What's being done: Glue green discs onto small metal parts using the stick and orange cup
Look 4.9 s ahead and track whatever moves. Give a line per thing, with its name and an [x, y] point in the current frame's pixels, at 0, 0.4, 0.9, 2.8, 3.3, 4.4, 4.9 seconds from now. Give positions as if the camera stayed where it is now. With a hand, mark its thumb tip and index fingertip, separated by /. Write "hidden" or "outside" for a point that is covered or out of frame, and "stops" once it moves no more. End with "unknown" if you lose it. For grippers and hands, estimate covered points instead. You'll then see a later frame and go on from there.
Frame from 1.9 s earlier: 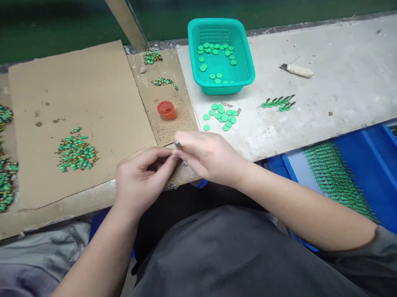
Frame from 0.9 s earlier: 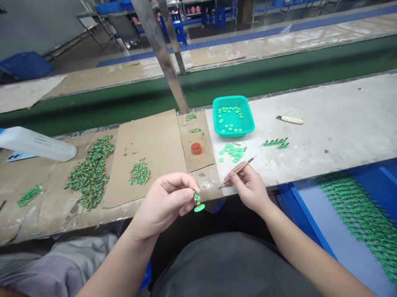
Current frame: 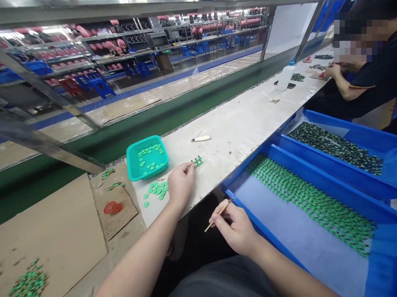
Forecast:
wooden glue stick with metal tip: [218, 214] [222, 215] [191, 234] [94, 219] [111, 260] [109, 262] [92, 208]
small green-gold figure with disc base: [192, 164] [184, 170] [184, 170] hidden hidden hidden hidden
green disc: hidden hidden [144, 229] [141, 250] [131, 248] [135, 248] [126, 250]
left hand: [192, 165]/[195, 165] [154, 205]/[157, 201] [142, 230]/[142, 233] [133, 283]/[134, 271] [125, 285]/[127, 263] [129, 288]/[128, 266] [109, 288]/[127, 266]
right hand: [213, 215]/[213, 221] [216, 210]/[208, 210] [184, 231]/[181, 205] [92, 224]/[91, 229] [112, 262]/[103, 261] [111, 262]/[102, 265] [87, 223]/[93, 227]

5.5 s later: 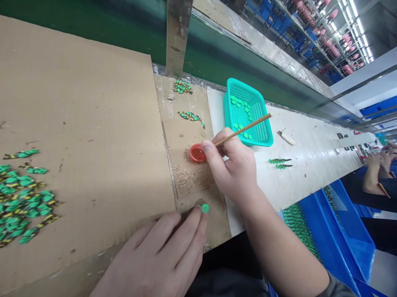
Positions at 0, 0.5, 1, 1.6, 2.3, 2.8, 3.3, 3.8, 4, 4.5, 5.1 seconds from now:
wooden glue stick with metal tip: [237, 133] [301, 179] [270, 238] [270, 236] [270, 232] [267, 235] [269, 238] [253, 235] [247, 241] [262, 255] [279, 261]
left hand: [192, 248]/[204, 228] [186, 253]/[204, 229] [186, 258]/[204, 233] [188, 258]/[209, 233] [185, 257]/[208, 233] [185, 256]/[208, 232] [186, 258]/[206, 234] [191, 244]/[206, 230] [202, 242]/[211, 221] outside/[17, 160] outside
right hand: [203, 142]/[209, 156] [235, 171]/[238, 182] [221, 216]/[221, 225] [219, 215]/[219, 223] [221, 218]/[220, 225] [216, 217]/[217, 225] [218, 218]/[218, 226] [226, 210]/[214, 210] [218, 216]/[208, 220] [226, 228]/[227, 228] [250, 231]/[246, 235]

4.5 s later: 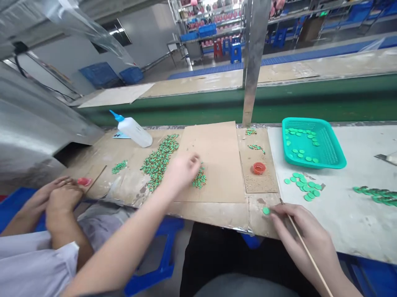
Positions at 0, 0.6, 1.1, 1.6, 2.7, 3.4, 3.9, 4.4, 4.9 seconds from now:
wooden glue stick with metal tip: [304, 245] [322, 256] [321, 249] [337, 243] [335, 200] [329, 202] [297, 196] [286, 193] [277, 194]
small green-gold metal figure: hidden hidden [237, 189] [258, 218] [270, 201] [272, 203] [271, 203] hidden hidden
left hand: [199, 161]/[199, 162] [191, 117]/[184, 124] [238, 180]/[231, 181] [260, 216]/[249, 213] [268, 201]/[270, 202] [272, 203]/[273, 204] [269, 205]/[271, 205] [268, 204]/[271, 205] [266, 202]/[268, 203]
right hand: [272, 214]/[273, 214] [291, 221]/[287, 222] [272, 214]/[271, 211] [290, 212]/[288, 212] [326, 202]/[333, 192] [321, 206]/[315, 203] [294, 201]/[293, 205] [284, 198]/[281, 200] [282, 201]/[272, 198]

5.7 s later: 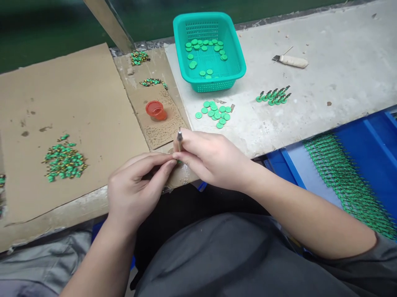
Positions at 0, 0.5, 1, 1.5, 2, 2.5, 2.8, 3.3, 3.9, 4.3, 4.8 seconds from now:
wooden glue stick with metal tip: [180, 146] [176, 146] [182, 144] [177, 145] [179, 144] [228, 144] [224, 147] [202, 152] [173, 149] [167, 150] [155, 158]
green disc: hidden hidden hidden hidden hidden [144, 220] [132, 239] [173, 164] [171, 167] [171, 166] hidden
small green-gold metal figure: hidden hidden hidden hidden hidden [123, 212] hidden [169, 164] [166, 166] [167, 166] hidden
left hand: [172, 162]/[176, 160] [171, 162]/[176, 160] [172, 162]/[176, 159] [171, 162]/[175, 160] [173, 161]/[177, 159] [119, 195]/[144, 193] unknown
right hand: [175, 155]/[171, 158] [174, 154]/[172, 158] [177, 154]/[174, 158] [175, 155]/[171, 158] [178, 154]/[174, 158] [215, 148]/[216, 152] [215, 149]/[215, 155] [193, 160]/[189, 165] [165, 160]/[165, 163] [162, 160]/[160, 169] [160, 164]/[160, 173]

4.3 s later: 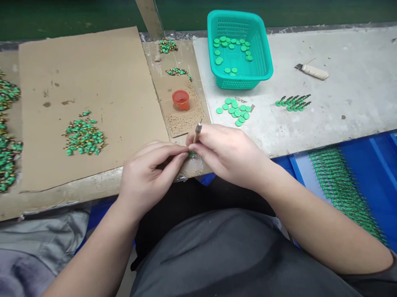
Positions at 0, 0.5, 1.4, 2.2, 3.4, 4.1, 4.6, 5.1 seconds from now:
wooden glue stick with metal tip: [197, 136] [184, 142] [198, 145] [197, 136] [293, 164] [331, 173] [314, 177] [278, 166]
small green-gold metal figure: [189, 153] hidden hidden hidden [287, 98] [279, 99] stops
left hand: [185, 154]/[191, 152] [184, 153]/[189, 153] [184, 153]/[190, 154] [185, 153]/[191, 151] [296, 99]/[290, 104] [268, 93]/[255, 97] [236, 122]/[232, 123] [198, 152]/[194, 148]
right hand: [191, 144]/[187, 153] [188, 148]/[187, 158] [190, 152]/[188, 161] [191, 147]/[188, 154] [290, 164]/[282, 167] [335, 165]/[303, 165] [317, 174]/[285, 171] [274, 167]/[256, 147]

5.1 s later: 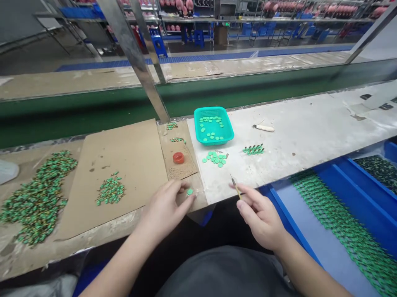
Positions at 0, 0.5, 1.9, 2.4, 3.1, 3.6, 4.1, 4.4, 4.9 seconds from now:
wooden glue stick with metal tip: [241, 198] [221, 166] [181, 150] [181, 151] [193, 184] [190, 198] [189, 196] [182, 205] [188, 156]
green disc: [190, 191] [180, 193] hidden hidden [185, 198] [185, 197] [186, 198] [185, 198] [182, 197]
left hand: [190, 193]/[188, 191] [178, 208]/[184, 199] unknown
right hand: [236, 199]/[227, 186] [206, 165]/[201, 170] [167, 157]/[168, 165] [168, 157]/[170, 164] [180, 185]/[177, 183] [176, 197]/[173, 197] [176, 195]/[172, 196] [173, 200]/[168, 199] [173, 165]/[172, 168]

